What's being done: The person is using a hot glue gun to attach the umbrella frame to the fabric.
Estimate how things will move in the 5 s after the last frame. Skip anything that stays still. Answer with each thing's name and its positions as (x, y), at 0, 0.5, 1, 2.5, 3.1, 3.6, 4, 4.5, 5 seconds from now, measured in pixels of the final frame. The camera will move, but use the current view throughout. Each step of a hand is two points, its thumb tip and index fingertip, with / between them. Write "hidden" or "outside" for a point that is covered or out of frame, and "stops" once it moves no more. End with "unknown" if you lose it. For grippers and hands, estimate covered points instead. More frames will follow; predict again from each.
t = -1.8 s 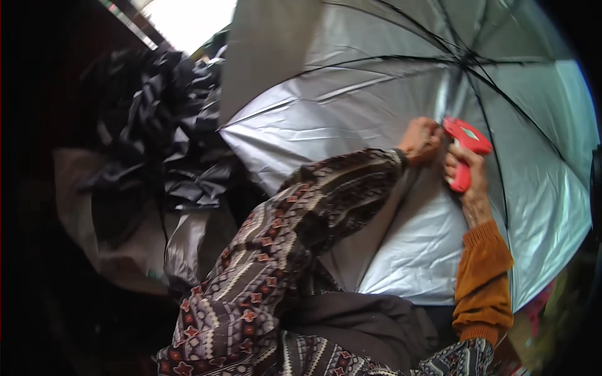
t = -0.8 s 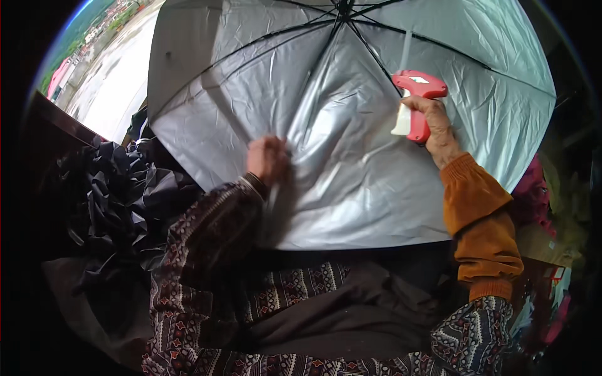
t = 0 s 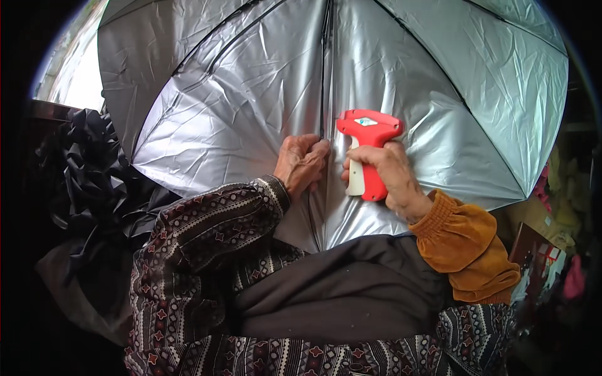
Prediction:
red and white tagging gun: (369, 141) (363, 161) (365, 154) (370, 49) (371, 44) (369, 43) (392, 78) (349, 70) (455, 68)
black umbrella with silver lining: (329, 75) (327, 88) (329, 93) (334, 29) (332, 30) (328, 29) (320, 27) (317, 21) (350, 24)
left hand: (330, 145)/(325, 159) (330, 140)/(328, 158) (331, 141)/(329, 158) (332, 42)/(327, 58) (332, 41)/(330, 59) (336, 44)/(332, 58) (329, 48)/(324, 54) (183, 72)/(172, 76) (311, 113)/(309, 122)
right hand: (359, 153)/(352, 157) (350, 169)/(341, 175) (353, 162)/(346, 166) (359, 49)/(348, 54) (360, 51)/(351, 55) (356, 53)/(355, 58) (384, 84)/(377, 84) (339, 78)/(332, 74) (450, 81)/(445, 76)

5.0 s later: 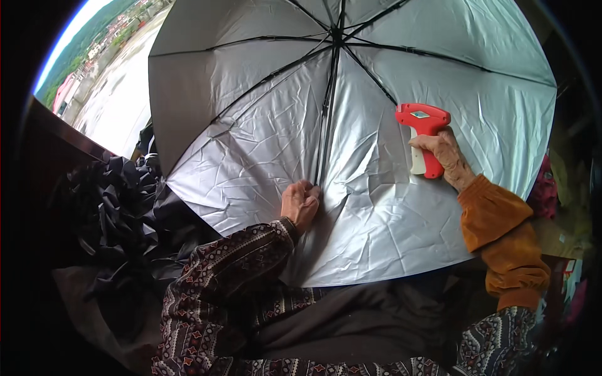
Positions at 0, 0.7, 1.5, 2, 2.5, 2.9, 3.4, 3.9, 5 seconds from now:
red and white tagging gun: (423, 129) (369, 203) (364, 213) (363, 211) (390, 170) (366, 126) (368, 123) (368, 122) (370, 160)
black umbrella with silver lining: (339, 108) (337, 149) (333, 159) (339, 154) (342, 115) (341, 104) (338, 104) (336, 107) (341, 107)
left hand: (315, 189)/(314, 196) (331, 210)/(333, 217) (333, 206)/(334, 218) (332, 209)/(332, 215) (332, 180)/(328, 186) (337, 124)/(335, 133) (335, 121)/(335, 130) (333, 121)/(335, 131) (316, 127)/(313, 125)
right hand: (419, 142)/(417, 138) (359, 210)/(352, 215) (356, 220)/(349, 227) (352, 221)/(350, 226) (378, 179)/(370, 183) (356, 130)/(352, 135) (358, 129)/(350, 132) (361, 127)/(351, 132) (364, 172)/(360, 173)

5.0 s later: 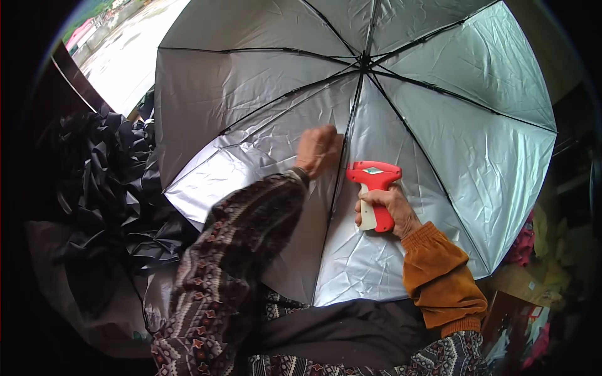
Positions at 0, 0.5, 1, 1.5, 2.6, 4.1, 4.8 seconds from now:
red and white tagging gun: (374, 183) (391, 141) (437, 162) (370, 219) (365, 229) (386, 152) (383, 150)
black umbrella with silver lining: (357, 127) (361, 103) (346, 160) (342, 169) (344, 177) (361, 127) (358, 129)
left hand: (330, 139)/(327, 136) (255, 132)/(250, 133) (339, 212)/(337, 225) (336, 214)/(333, 227) (337, 216)/(331, 227) (353, 145)/(347, 155) (353, 144)/(347, 158)
right hand: (367, 193)/(362, 192) (382, 150)/(378, 149) (428, 165)/(422, 168) (360, 227)/(355, 229) (356, 234)/(350, 237) (377, 154)/(368, 154) (377, 153)/(367, 152)

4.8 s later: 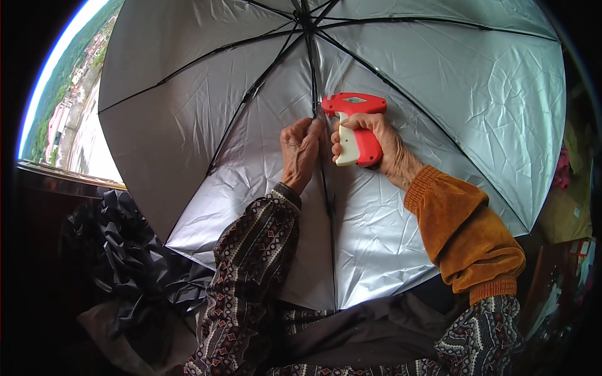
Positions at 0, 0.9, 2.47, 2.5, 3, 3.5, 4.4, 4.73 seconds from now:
red and white tagging gun: (355, 116) (351, 111) (384, 257) (387, 255) (380, 247) (409, 234) (402, 280) (404, 267)
black umbrella with silver lining: (318, 103) (309, 108) (351, 94) (338, 87) (98, 22) (171, 85) (227, 14) (188, 36)
left hand: (320, 123)/(320, 140) (319, 124)/(320, 133) (248, 12)/(247, 8) (234, 3)/outside unknown
right hand: (348, 123)/(337, 126) (341, 122)/(345, 124) (394, 276)/(393, 271) (396, 274)/(394, 269) (385, 273)/(368, 251) (406, 264)/(386, 240) (411, 302)/(372, 289) (405, 296)/(380, 274)

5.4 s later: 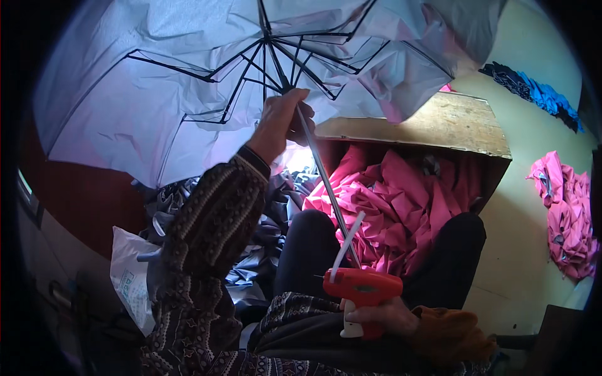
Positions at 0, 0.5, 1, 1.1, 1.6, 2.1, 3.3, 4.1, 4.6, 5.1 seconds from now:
red and white tagging gun: (362, 292) (352, 298) (361, 303) (357, 306) (369, 289) (353, 305) (388, 254) (382, 258) (391, 251) (419, 236)
black umbrella with silver lining: (268, 66) (245, 85) (264, 82) (267, 88) (313, 84) (291, 127) (281, 255) (273, 270) (216, 203) (333, 219)
left hand: (304, 89)/(309, 112) (284, 103)/(293, 129) (300, 102)/(311, 123) (306, 112)/(315, 133) (246, 172)/(257, 175) (227, 203)/(226, 194) (251, 252)/(240, 244) (293, 297)/(286, 282) (228, 232)/(226, 217) (179, 197)/(173, 186)
right hand: (348, 317)/(342, 294) (342, 320)/(333, 296) (346, 330)/(340, 315) (345, 329)/(339, 312) (353, 313)/(348, 294) (337, 333)/(333, 322) (376, 271)/(375, 255) (370, 275)/(373, 263) (376, 263)/(376, 254) (412, 236)/(406, 230)

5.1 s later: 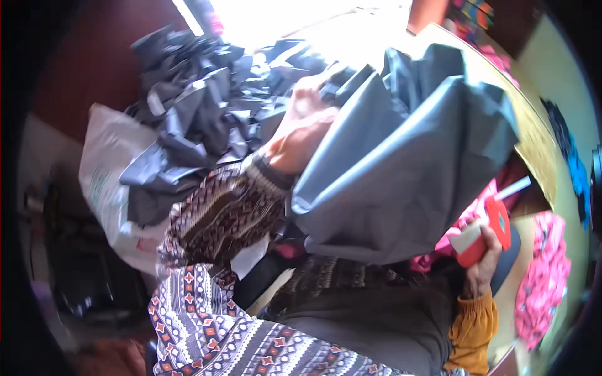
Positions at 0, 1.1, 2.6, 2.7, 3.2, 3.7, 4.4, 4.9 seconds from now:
red and white tagging gun: (487, 231) (506, 223) (560, 246) (565, 233) hidden (562, 190) (546, 204) (549, 219)
black umbrella with silver lining: (400, 160) (313, 84) (313, 84) (313, 84) (313, 84) hidden hidden hidden
pink umbrella: hidden (417, 204) (507, 210) (508, 196) (509, 179) (489, 187) (516, 170) (518, 172)
left hand: (218, 56)/(212, 39) (423, 197)/(424, 196) (439, 197)/(432, 203) (431, 217)/(428, 218) (455, 218)/(458, 212) (456, 212)/(461, 204) (471, 195)/(479, 183) (437, 205)/(456, 168)
right hand: (484, 228)/(476, 216) (499, 223)/(495, 216) (568, 250)/(568, 231) (578, 244)/(577, 227) unknown

